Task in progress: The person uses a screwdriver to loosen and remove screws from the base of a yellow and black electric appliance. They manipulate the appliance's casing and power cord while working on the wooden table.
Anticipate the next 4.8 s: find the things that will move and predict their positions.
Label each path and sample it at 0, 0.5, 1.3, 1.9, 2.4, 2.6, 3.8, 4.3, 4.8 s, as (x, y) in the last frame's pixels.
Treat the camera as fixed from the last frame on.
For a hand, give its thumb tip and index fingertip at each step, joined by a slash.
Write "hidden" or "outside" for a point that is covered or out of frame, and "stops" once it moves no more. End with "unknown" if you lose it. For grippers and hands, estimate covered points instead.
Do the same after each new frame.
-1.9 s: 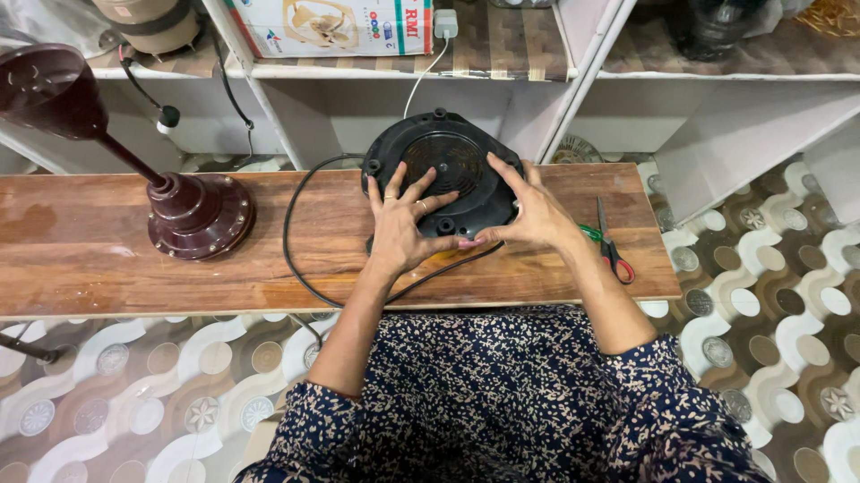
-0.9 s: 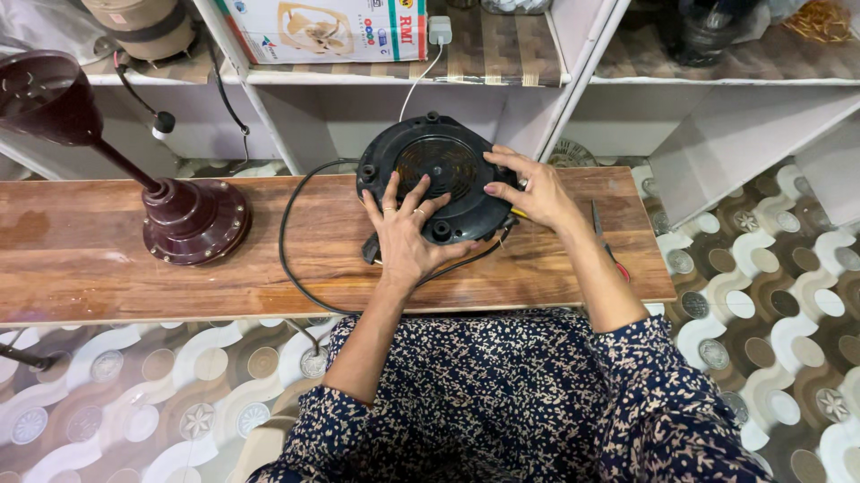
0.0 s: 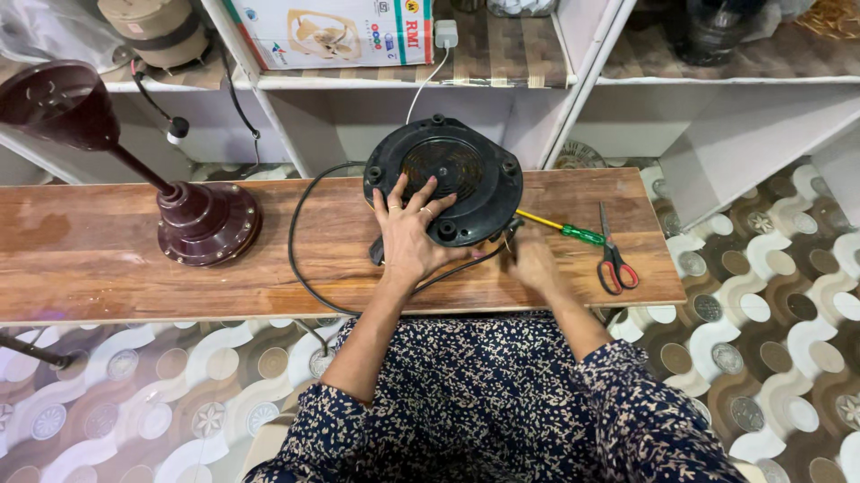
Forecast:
black power cord with plug: (292, 254) (292, 254) (284, 262) (285, 259) (281, 257) (282, 257) (277, 260) (276, 261) (262, 265)
small black-capped tester screwdriver: (515, 231) (519, 260) (532, 269) stops
left hand: (478, 255)/(454, 199) (481, 254)/(453, 194) (449, 271)/(446, 193) (415, 238)/(402, 191) (406, 208)/(384, 172) (407, 199)/(379, 171) (418, 204)/(383, 197) (407, 210)/(395, 204) (408, 221)/(391, 219)
right hand: (511, 254)/(514, 241) (529, 240)/(523, 220) (479, 268)/(485, 261) (480, 267)/(477, 258) (475, 268)/(473, 260) (477, 267)/(474, 258) (462, 275)/(461, 268) (454, 283)/(455, 270) (409, 287)/(412, 269)

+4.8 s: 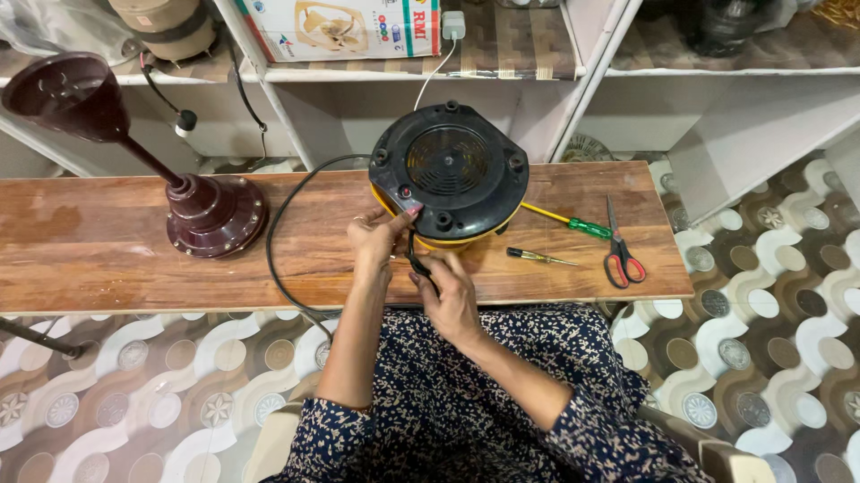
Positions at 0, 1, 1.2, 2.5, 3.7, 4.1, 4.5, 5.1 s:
left hand: (413, 211)/(397, 208) (410, 240)/(396, 225) (393, 217)/(382, 199) (384, 159)/(377, 185) (382, 171)/(363, 161) stops
right hand: (413, 275)/(416, 258) (454, 167)/(492, 128) (460, 170)/(497, 127) (482, 135)/(484, 119) (482, 143)/(494, 120) (477, 139)/(485, 121) stops

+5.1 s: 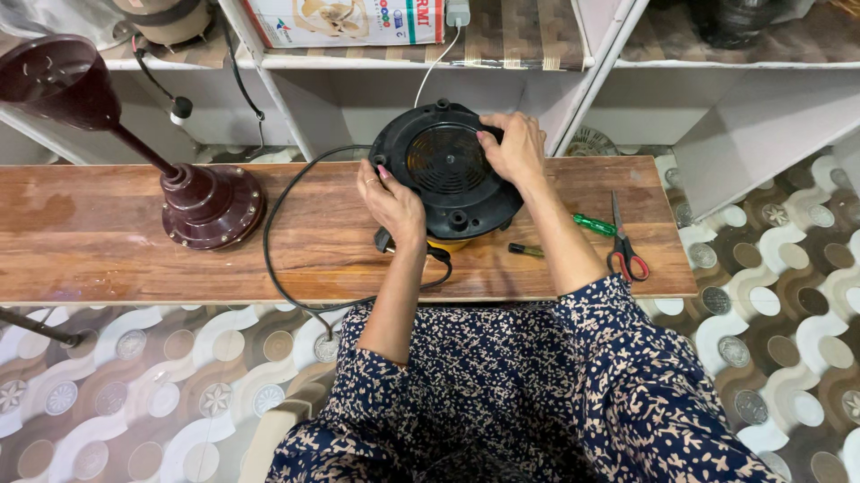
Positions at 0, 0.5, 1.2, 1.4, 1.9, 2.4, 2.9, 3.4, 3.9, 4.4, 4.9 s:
black power cord with plug: (266, 250) (266, 250) (266, 250) (266, 250) (266, 250) (269, 249) (246, 262) stops
left hand: (382, 167)/(364, 159) (380, 168)/(363, 161) (397, 177)/(375, 160) (398, 177)/(374, 158) (406, 209)/(365, 196) (455, 247)/(447, 244) (433, 247)/(422, 233) (440, 247)/(419, 232) (432, 127)/(391, 109) (418, 145)/(394, 135) (414, 143)/(393, 135)
right hand: (481, 135)/(484, 117) (484, 151)/(503, 134) (491, 147)/(502, 121) (490, 144)/(499, 117) (490, 145)/(503, 123) (491, 145)/(503, 124) (491, 147)/(503, 125) (491, 149)/(503, 125) (493, 145)/(506, 125) (493, 151)/(510, 128) (498, 146)/(500, 123)

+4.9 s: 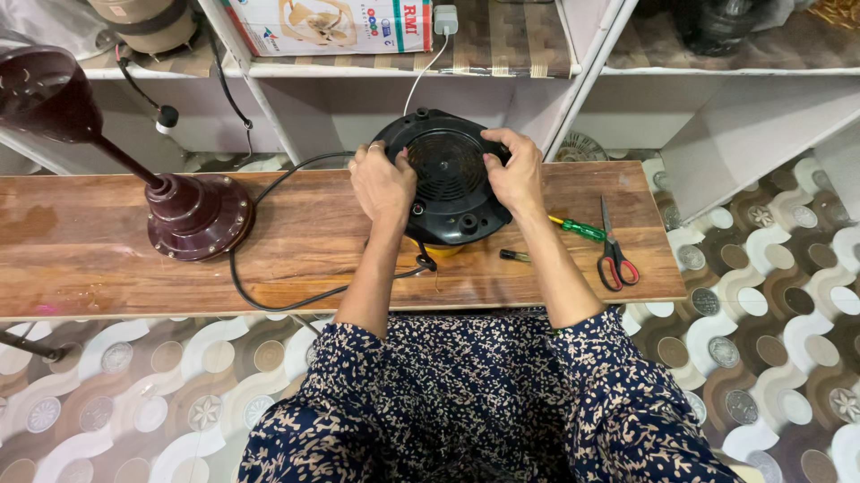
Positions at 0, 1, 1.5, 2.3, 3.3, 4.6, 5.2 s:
right hand: (485, 155)/(487, 131) (466, 151)/(482, 119) (495, 141)/(511, 143) (497, 138)/(511, 137) (495, 139)/(505, 136) (531, 153)/(533, 150) (506, 246)/(516, 231)

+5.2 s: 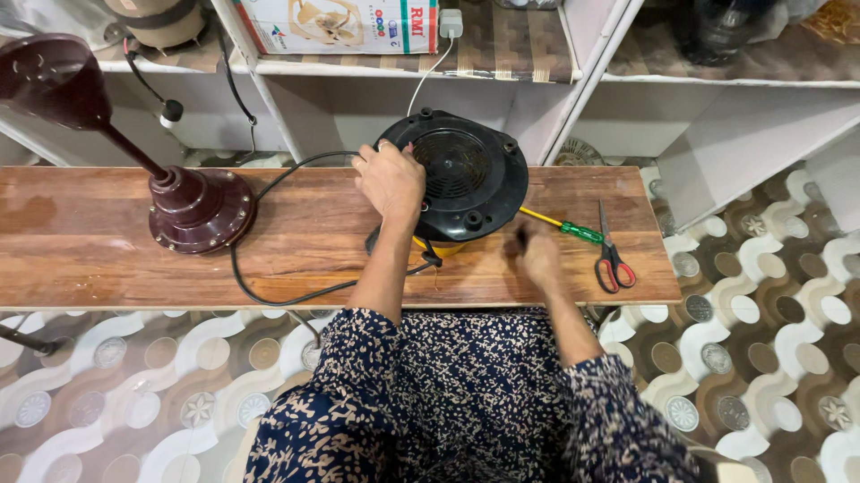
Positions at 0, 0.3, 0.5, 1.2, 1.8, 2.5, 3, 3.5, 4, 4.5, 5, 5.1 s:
small black-capped tester screwdriver: (521, 241) (553, 164) (511, 183) (505, 196) (502, 199) (483, 205) stops
right hand: (510, 247)/(520, 232) (567, 145)/(580, 124) (521, 155)/(526, 135) (512, 175)/(512, 156) (518, 189)/(510, 170) (476, 195)/(490, 183) (471, 183)/(487, 154) (482, 184)/(505, 182) (482, 195)/(490, 180) (473, 200)/(470, 157) (476, 181)/(493, 156) (477, 178)/(493, 152)

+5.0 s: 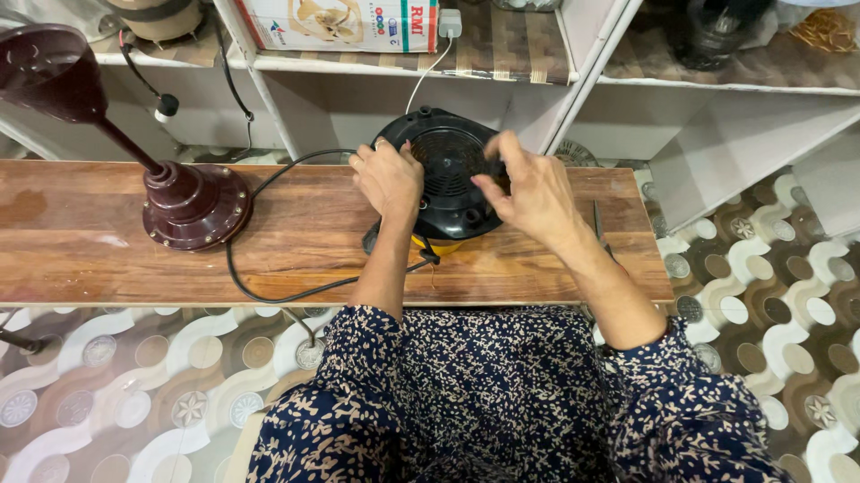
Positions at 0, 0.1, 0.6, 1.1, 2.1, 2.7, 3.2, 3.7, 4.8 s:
small black-capped tester screwdriver: (493, 192) (493, 195) (500, 194) (496, 188) (504, 188) (518, 186) (514, 177) (507, 176) (511, 190)
left hand: (406, 145)/(384, 151) (406, 144)/(384, 149) (404, 144)/(382, 150) (403, 144)/(381, 149) (404, 145)/(381, 151) (483, 228)/(473, 196) (483, 220)/(477, 199) (484, 226)/(477, 206) (485, 229)/(474, 204)
right hand: (478, 177)/(496, 152) (479, 173)/(495, 147) (486, 185)/(502, 176) (492, 186)/(490, 157) (485, 175)/(512, 174) (505, 168)/(532, 165) (497, 168)/(524, 154) (488, 170)/(518, 158) (508, 192)/(518, 169)

